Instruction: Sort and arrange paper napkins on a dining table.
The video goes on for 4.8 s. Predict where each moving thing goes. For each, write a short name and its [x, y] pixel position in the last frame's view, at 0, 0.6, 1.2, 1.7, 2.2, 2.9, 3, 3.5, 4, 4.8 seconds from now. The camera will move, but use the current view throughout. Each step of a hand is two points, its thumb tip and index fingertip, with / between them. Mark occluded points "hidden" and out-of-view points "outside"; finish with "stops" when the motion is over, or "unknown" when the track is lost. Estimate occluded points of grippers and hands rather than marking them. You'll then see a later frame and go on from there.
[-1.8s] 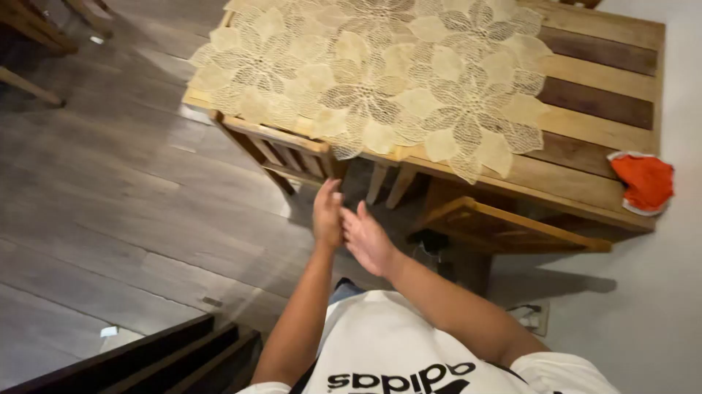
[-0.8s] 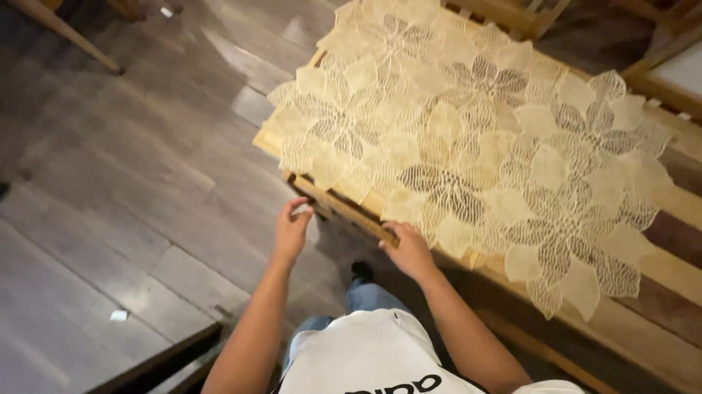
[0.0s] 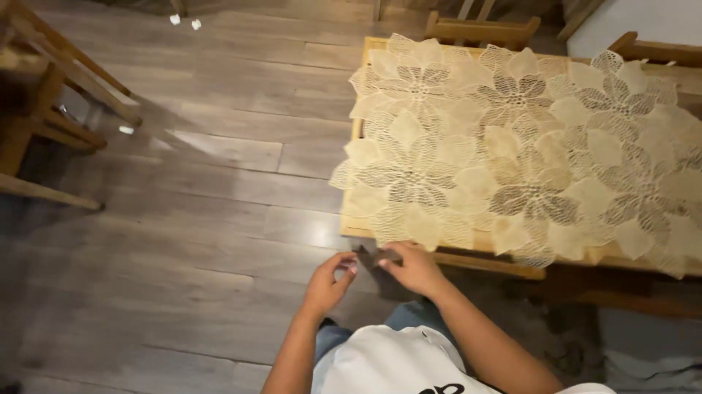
cream floral lace tablecloth: [526, 151] [526, 151] [526, 151] [526, 151] [526, 151] [526, 151] [526, 151] [517, 122] [524, 125] [512, 125]
left hand: [356, 272]/[356, 257] [285, 233]/[286, 219] [283, 164]/[287, 154] [305, 164]/[315, 156] [347, 265]/[363, 261] [515, 389]/[529, 385] [530, 346]/[544, 338] [485, 179]/[477, 155] [481, 161]/[453, 139] [483, 159]/[457, 137]
right hand: [382, 265]/[385, 248] [303, 239]/[307, 218] [289, 168]/[296, 152] [309, 177]/[321, 161] [361, 281]/[381, 271] outside [522, 386]/[535, 378] [551, 260]/[569, 249] [567, 165]/[587, 144] [559, 156]/[572, 135]

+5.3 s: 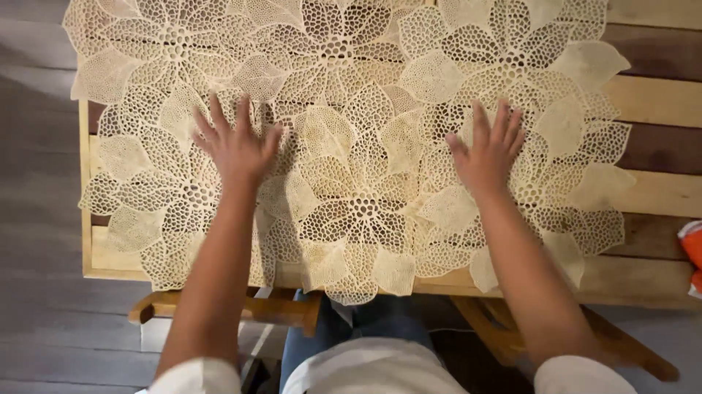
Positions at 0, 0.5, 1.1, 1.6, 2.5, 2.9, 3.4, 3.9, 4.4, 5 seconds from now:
cream floral lace tablecloth: [349, 126] [351, 126] [353, 120] [352, 106] [317, 115] [317, 115] [317, 115] hidden hidden hidden
left hand: [281, 124]/[245, 95] [306, 88]/[269, 47] [308, 82]/[270, 47] [311, 112]/[272, 77] [252, 241]/[221, 199] outside outside outside outside outside
right hand: [447, 136]/[478, 102] [440, 114]/[468, 83] [451, 98]/[479, 70] [430, 117]/[456, 83] [237, 202]/[209, 183] outside outside outside outside outside

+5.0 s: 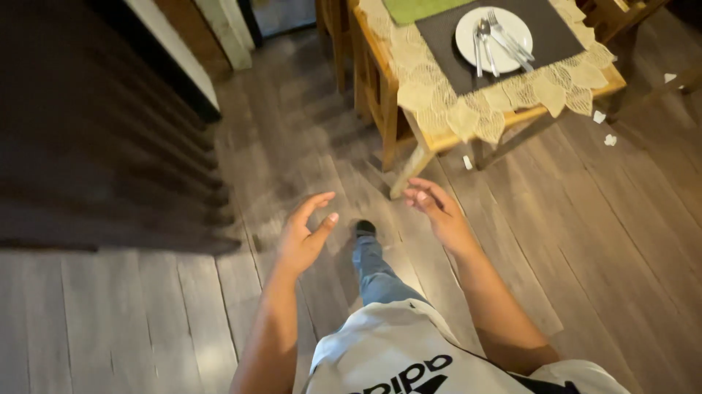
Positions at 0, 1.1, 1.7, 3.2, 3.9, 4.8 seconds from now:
left hand: [336, 216]/[331, 195] outside outside outside outside outside
right hand: [422, 195]/[411, 182] outside outside outside outside outside

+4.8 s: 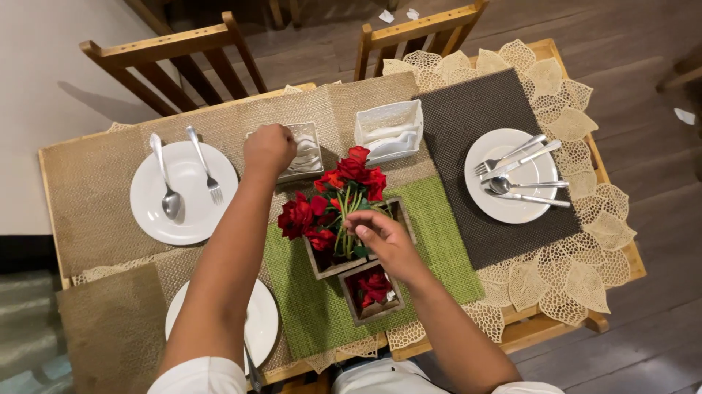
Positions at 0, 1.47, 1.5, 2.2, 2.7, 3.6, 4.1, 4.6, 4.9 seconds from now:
white paper napkins: [294, 151] [339, 266] [338, 273] [425, 339] outside outside outside outside outside
left hand: [288, 142]/[291, 141] [314, 285]/[316, 263] [323, 296]/[321, 270] [438, 347]/[448, 328] outside outside outside outside outside
right hand: [359, 229]/[349, 219] [346, 275]/[354, 267] [348, 282]/[356, 275] [433, 387]/[439, 364] outside/[570, 393] outside outside outside outside

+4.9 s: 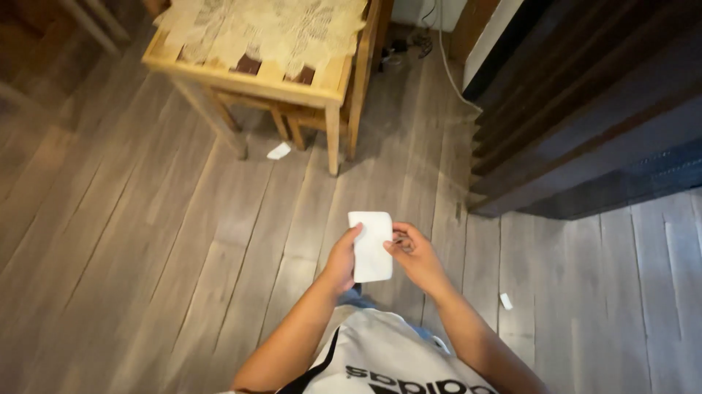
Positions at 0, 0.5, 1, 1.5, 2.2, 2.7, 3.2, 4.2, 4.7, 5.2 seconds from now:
white paper napkins: [372, 245] [432, 121] [462, 16] outside outside outside outside outside outside outside
left hand: [359, 226]/[382, 226] [428, 98]/[441, 101] outside outside outside outside outside outside outside outside
right hand: [384, 244]/[387, 227] [456, 101]/[455, 98] outside outside outside outside outside outside outside outside

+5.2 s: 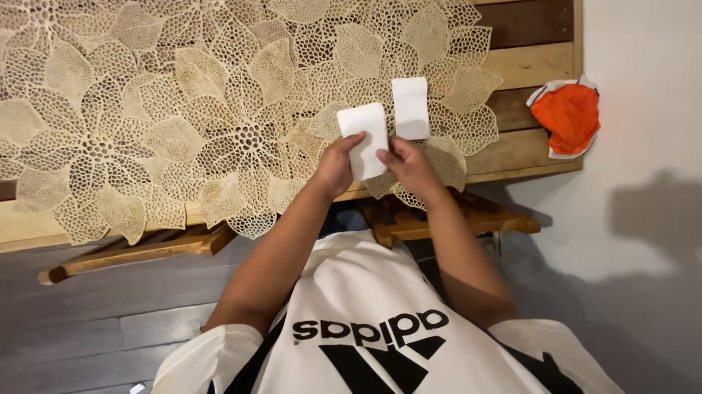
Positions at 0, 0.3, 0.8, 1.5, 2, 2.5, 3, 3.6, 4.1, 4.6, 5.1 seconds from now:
white paper napkins: [364, 139] [421, 107] [410, 108] [402, 121] [402, 121] hidden hidden hidden hidden hidden hidden
left hand: [360, 134]/[374, 135] [359, 128]/[378, 120] [361, 150]/[354, 130] [94, 246]/[52, 231] outside outside outside outside outside outside outside
right hand: [380, 152]/[377, 143] [419, 121]/[416, 118] [385, 140]/[399, 114] [97, 234]/[82, 255] outside outside outside outside outside outside outside

